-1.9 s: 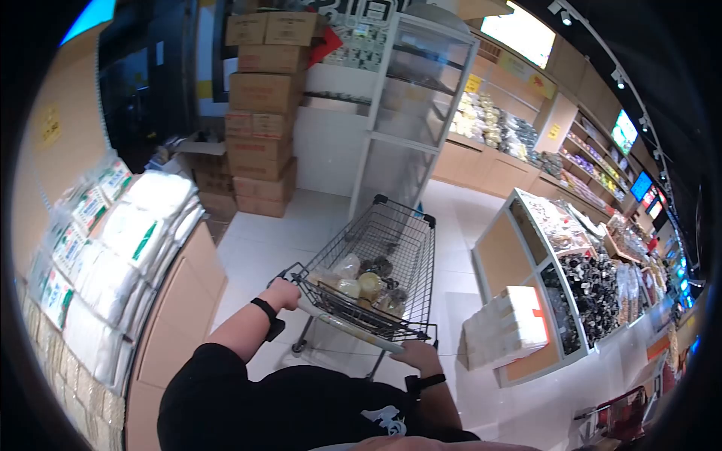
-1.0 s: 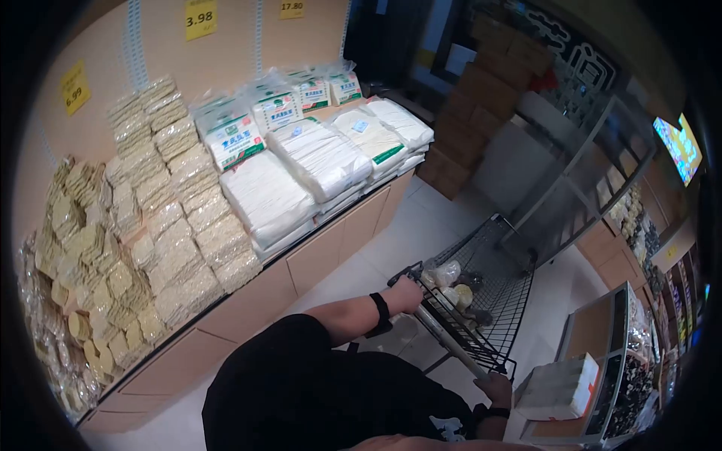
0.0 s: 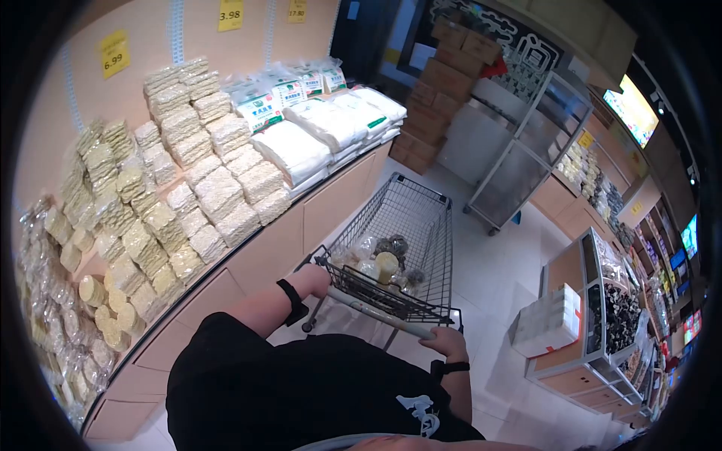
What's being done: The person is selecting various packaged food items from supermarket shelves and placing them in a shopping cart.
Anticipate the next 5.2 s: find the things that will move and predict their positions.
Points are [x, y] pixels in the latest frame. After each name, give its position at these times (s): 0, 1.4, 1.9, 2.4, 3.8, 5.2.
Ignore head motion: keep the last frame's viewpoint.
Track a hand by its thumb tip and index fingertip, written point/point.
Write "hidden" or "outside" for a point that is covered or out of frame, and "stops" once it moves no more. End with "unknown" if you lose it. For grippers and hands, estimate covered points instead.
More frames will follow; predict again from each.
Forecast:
wire shopping cart: [397, 254] [313, 316] [293, 326] [275, 324] [279, 298] [279, 298]
wrapped stack of square noodle cakes: [165, 225] [165, 225] [165, 225] [165, 225] [165, 225] [143, 201]
left hand: [317, 291]/[319, 289] [188, 352]/[191, 352] [173, 368]/[176, 366] [123, 341]/[127, 336] [79, 229]/[87, 226] [76, 217]/[86, 212]
right hand: [421, 343]/[433, 340] [278, 439]/[299, 436] outside [250, 448]/[265, 446] [125, 271]/[134, 264] [90, 208]/[108, 195]

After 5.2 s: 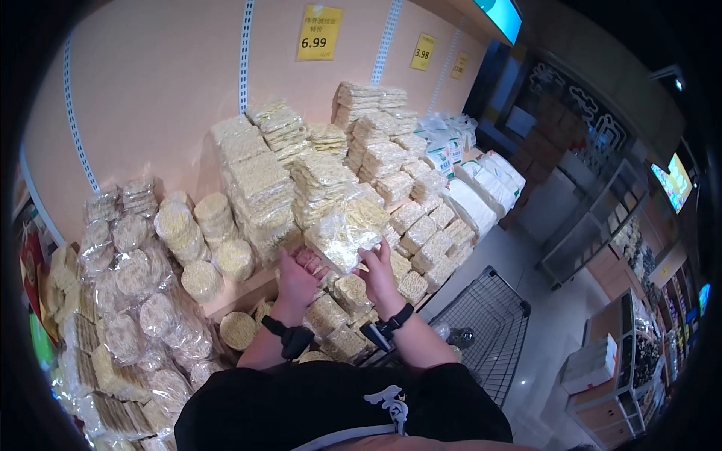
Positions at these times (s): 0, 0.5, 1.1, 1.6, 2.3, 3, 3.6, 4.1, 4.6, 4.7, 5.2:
wrapped stack of square noodle cakes: [344, 235] [373, 308] [402, 332] [448, 338] [472, 399] [489, 401] [479, 427] [468, 432] [466, 417] [468, 414] [469, 377]
left hand: [285, 247]/[304, 243] [329, 305]/[360, 304] [368, 347]/[411, 338] [434, 401]/[451, 352] [487, 399]/[508, 400] [499, 415]/[525, 415] outside/[536, 443] outside/[513, 447] [488, 441]/[502, 431] [496, 445]/[509, 434] [478, 416]/[502, 405]
right hand: [363, 251]/[380, 236] [412, 305]/[406, 283] [480, 369]/[475, 334] [497, 389]/[505, 346] [529, 433]/[542, 393] [538, 449]/[551, 411] outside/[543, 431] outside/[534, 439] [531, 448]/[523, 424] [530, 436]/[519, 416] [527, 427]/[523, 397]

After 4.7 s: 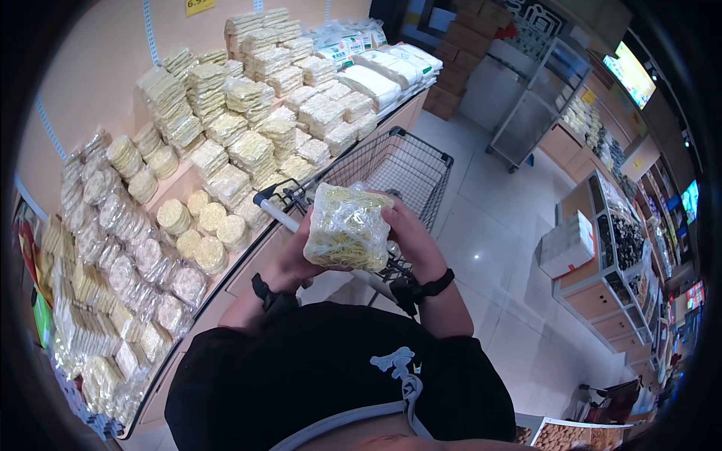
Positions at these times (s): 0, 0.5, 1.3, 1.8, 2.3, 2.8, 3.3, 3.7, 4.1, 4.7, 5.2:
wrapped stack of square noodle cakes: [349, 228] [338, 182] [296, 168] [272, 154] [262, 154] [285, 158] [341, 193] [396, 198] [392, 189] [401, 196] [390, 199]
left hand: [313, 203]/[351, 207] [298, 180]/[340, 179] [249, 147]/[287, 152] [234, 132]/[256, 130] [233, 149]/[245, 133] [251, 133]/[275, 140] [328, 157]/[341, 163] [381, 170]/[386, 173] [377, 177]/[378, 179] [364, 176]/[367, 180] [365, 176]/[367, 170]
right hand: [382, 209]/[369, 193] [370, 195]/[372, 174] [327, 137]/[313, 146] [304, 134]/[286, 143] [294, 133]/[277, 144] [309, 147]/[313, 142] [357, 187]/[361, 184] [411, 187]/[410, 187] [406, 180]/[397, 184] [398, 194]/[420, 194] [383, 199]/[402, 196]

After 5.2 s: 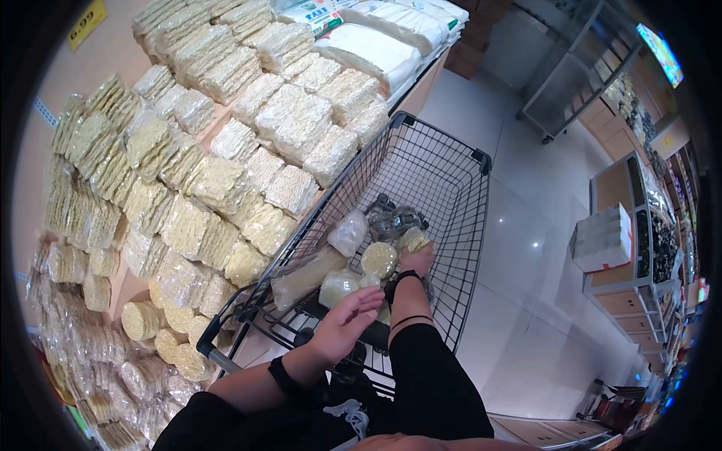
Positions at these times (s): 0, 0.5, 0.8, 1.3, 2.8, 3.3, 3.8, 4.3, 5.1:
wire shopping cart: [378, 237] [378, 237] [378, 237] [378, 237] [363, 321] [322, 353] [333, 338] [326, 349] [325, 412]
left hand: [373, 313]/[378, 288] [374, 319]/[380, 290] [372, 320]/[380, 290] [372, 304]/[378, 293] [270, 374]/[264, 366] [132, 403]/[129, 387] [126, 414]/[108, 398] [130, 414]/[114, 396] outside/[157, 450]
right hand: [404, 249]/[433, 242] [408, 246]/[437, 246] [404, 249]/[430, 244] [408, 251]/[413, 250] [353, 433]/[348, 410] [265, 425]/[268, 395] [233, 378]/[244, 366] [241, 405]/[250, 391] outside

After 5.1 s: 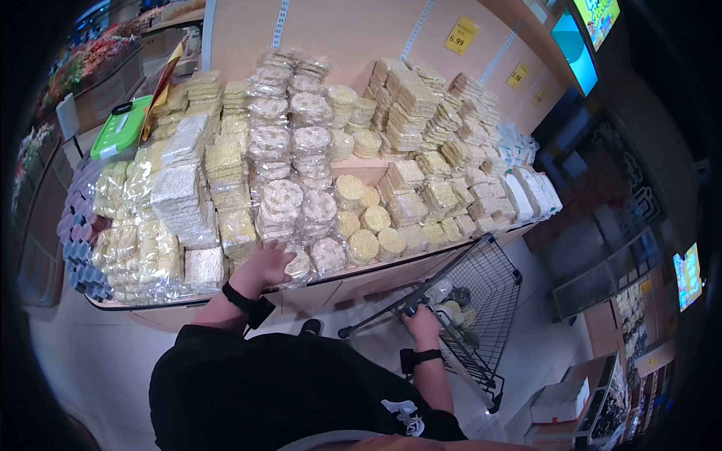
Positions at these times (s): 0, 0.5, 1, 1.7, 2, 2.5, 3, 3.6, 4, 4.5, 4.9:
wire shopping cart: [463, 310] [439, 325] [414, 330] [397, 333] [380, 336] [375, 351] stops
clear pack of six noodle bundles: [116, 247] [116, 247] [116, 247] [116, 247] [116, 247] [116, 247] [116, 247] [118, 245] [120, 245] [106, 249] [93, 248]
left hand: [290, 279]/[291, 253] [251, 290]/[248, 282] [161, 222]/[154, 232] [122, 219]/[118, 231] [126, 242]/[123, 252] [111, 285]/[114, 284] [82, 258]/[89, 259] [86, 251]/[94, 254] [92, 248]/[98, 250] [80, 251]/[87, 256] [64, 247]/[80, 245]
right hand: [404, 319]/[416, 316] [358, 349]/[373, 343] [296, 357]/[314, 352] [247, 341]/[262, 340] [209, 335]/[223, 341] [206, 345]/[224, 344] [160, 303]/[169, 292] [130, 242]/[134, 246] [127, 237]/[133, 236] [104, 242]/[112, 239] [88, 247]/[97, 239]

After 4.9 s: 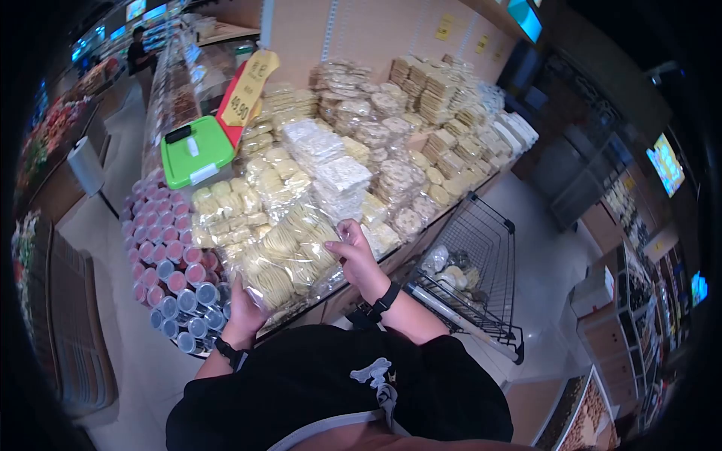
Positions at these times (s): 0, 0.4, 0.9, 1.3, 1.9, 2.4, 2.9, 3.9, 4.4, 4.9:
clear pack of six noodle bundles: [288, 257] [376, 275] [428, 301] [429, 302] [408, 290] [408, 273] [400, 297] [446, 282] [501, 261] [491, 241]
left hand: [247, 275]/[269, 262] [356, 263]/[380, 260] [429, 287]/[450, 284] [424, 301]/[444, 294] [399, 279]/[407, 264] [368, 247]/[404, 249] [371, 248]/[399, 264] [425, 238]/[444, 254] [491, 223]/[503, 239] [478, 222]/[483, 232]
right hand: [326, 240]/[338, 226] [429, 256]/[426, 243] [478, 299]/[463, 288] [450, 336]/[442, 310] [460, 293]/[439, 285] [448, 295]/[434, 283] [434, 319]/[433, 299] [473, 302]/[469, 286] [522, 275]/[516, 265] [506, 246]/[503, 240]

